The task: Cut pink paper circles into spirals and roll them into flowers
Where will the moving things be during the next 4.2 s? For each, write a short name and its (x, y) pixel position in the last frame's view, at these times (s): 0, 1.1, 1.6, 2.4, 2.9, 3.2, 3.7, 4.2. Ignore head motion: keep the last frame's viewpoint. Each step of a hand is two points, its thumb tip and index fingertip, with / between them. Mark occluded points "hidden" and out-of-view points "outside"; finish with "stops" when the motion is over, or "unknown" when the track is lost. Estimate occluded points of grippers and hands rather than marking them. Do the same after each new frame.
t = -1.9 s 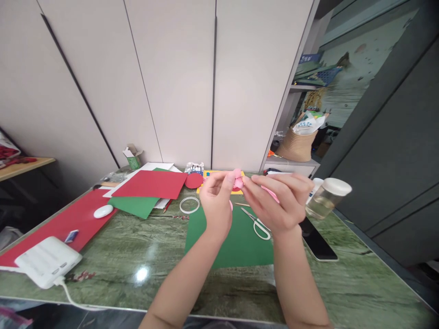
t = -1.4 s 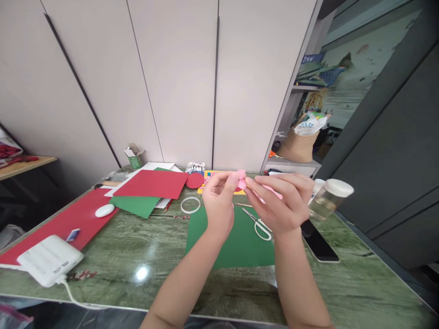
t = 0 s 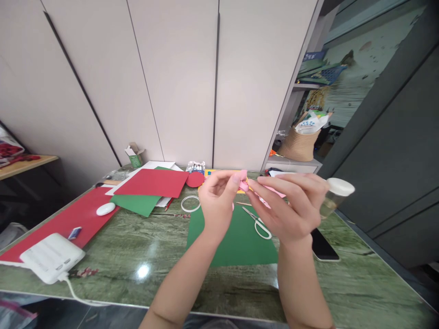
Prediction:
left hand: (240, 173)/(243, 174) (241, 174)/(244, 176) (242, 177)/(243, 178) (250, 187)/(246, 173) (254, 184)/(245, 172) (251, 182)/(243, 169) (248, 177)/(240, 166) (243, 178)/(240, 168)
right hand: (248, 188)/(251, 186) (251, 188)/(253, 183) (252, 187)/(254, 182) (255, 185)/(255, 180) (257, 184)/(256, 182) (254, 183)/(256, 181) (247, 180)/(246, 183) (261, 175)/(257, 178)

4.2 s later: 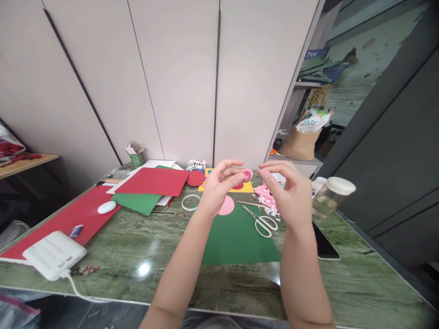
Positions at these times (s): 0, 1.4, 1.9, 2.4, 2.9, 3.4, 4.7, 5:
pink rolled paper flower: (247, 175) (251, 180) (251, 177) (250, 174) (248, 173) (248, 171) (241, 168) (240, 167)
left hand: (245, 175)/(242, 165) (254, 185)/(250, 173) (255, 182)/(249, 173) (254, 179)/(243, 173) (249, 176)/(239, 172) (251, 176)/(245, 172) (241, 171)/(238, 163) (241, 170)/(235, 164)
right hand: (263, 172)/(259, 175) (259, 183)/(260, 185) (258, 181)/(259, 186) (256, 177)/(258, 182) (251, 171)/(245, 166) (246, 174)/(242, 168) unknown

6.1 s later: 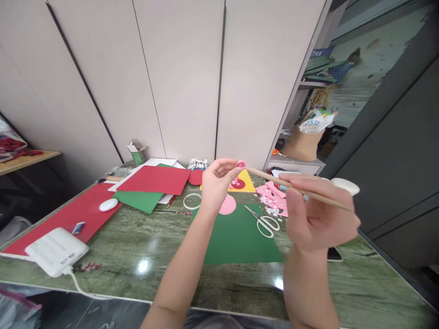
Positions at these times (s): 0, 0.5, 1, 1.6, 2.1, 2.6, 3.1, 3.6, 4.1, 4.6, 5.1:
pink rolled paper flower: (241, 164) (244, 164) (243, 164) (245, 165) (243, 164) (246, 165) (249, 166) (255, 168) stops
pointed wooden stick: (296, 188) (288, 187) (276, 195) (277, 192) (274, 197) (273, 200) (311, 211) (284, 172) (281, 170) stops
left hand: (243, 168)/(237, 163) (245, 169)/(240, 164) (244, 168)/(240, 164) (247, 168)/(241, 164) (244, 167)/(238, 162) (247, 169)/(241, 164) (249, 171)/(242, 164) (256, 173)/(249, 166) (254, 174)/(244, 166) (258, 176)/(257, 170) (257, 173)/(253, 168)
right hand: (287, 189)/(295, 183) (277, 188)/(282, 182) (261, 190)/(270, 191) (260, 185)/(258, 181) (255, 186)/(260, 187) (253, 186)/(263, 194) (296, 197)/(284, 189) (257, 174)/(272, 173) (257, 173)/(271, 174) (256, 177)/(267, 174) (257, 173)/(266, 174)

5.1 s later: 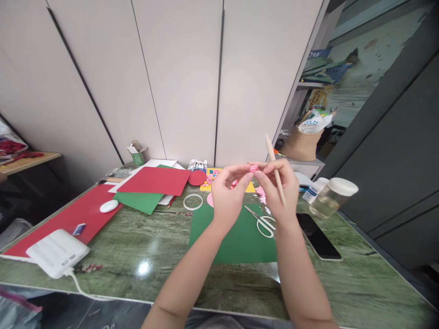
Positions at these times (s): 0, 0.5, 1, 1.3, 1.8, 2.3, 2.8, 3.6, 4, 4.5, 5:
left hand: (255, 173)/(251, 168) (249, 176)/(244, 168) (255, 175)/(248, 165) (253, 172)/(251, 165) (249, 172)/(241, 164) (252, 173)/(245, 165) (254, 175)/(253, 167) (254, 177)/(250, 167) (250, 176)/(243, 167) (254, 178)/(249, 173) (254, 176)/(256, 172)

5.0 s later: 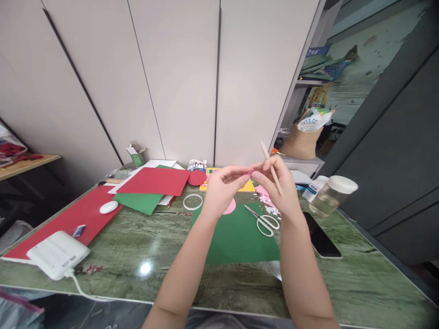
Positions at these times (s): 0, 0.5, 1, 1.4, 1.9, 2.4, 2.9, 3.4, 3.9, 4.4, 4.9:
left hand: (251, 175)/(253, 171) (251, 173)/(246, 164) (250, 174)/(240, 165) (249, 172)/(247, 168) (252, 178)/(247, 165) (253, 178)/(246, 162) (252, 174)/(238, 160) (247, 172)/(239, 163) (249, 171)/(242, 163) (248, 171)/(238, 162) (248, 173)/(248, 166)
right hand: (253, 176)/(265, 172) (250, 174)/(262, 177) (250, 173)/(262, 176) (261, 168)/(265, 168) (251, 179)/(264, 174) (253, 179)/(265, 177) (249, 175)/(263, 175) (255, 173)/(265, 168) (251, 175)/(262, 175) stops

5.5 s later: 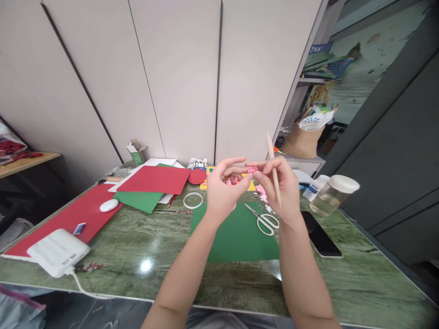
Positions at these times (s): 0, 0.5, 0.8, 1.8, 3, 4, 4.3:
left hand: (253, 174)/(246, 161) (253, 172)/(246, 163) (253, 172)/(251, 163) (251, 171)/(240, 165) (252, 172)/(251, 164) (249, 170)/(248, 163) (252, 174)/(255, 167)
right hand: (253, 174)/(264, 174) (252, 172)/(263, 170) (253, 170)/(262, 168) (251, 171)/(262, 172) (251, 171)/(262, 173) (259, 167)/(266, 168) (251, 173)/(262, 170)

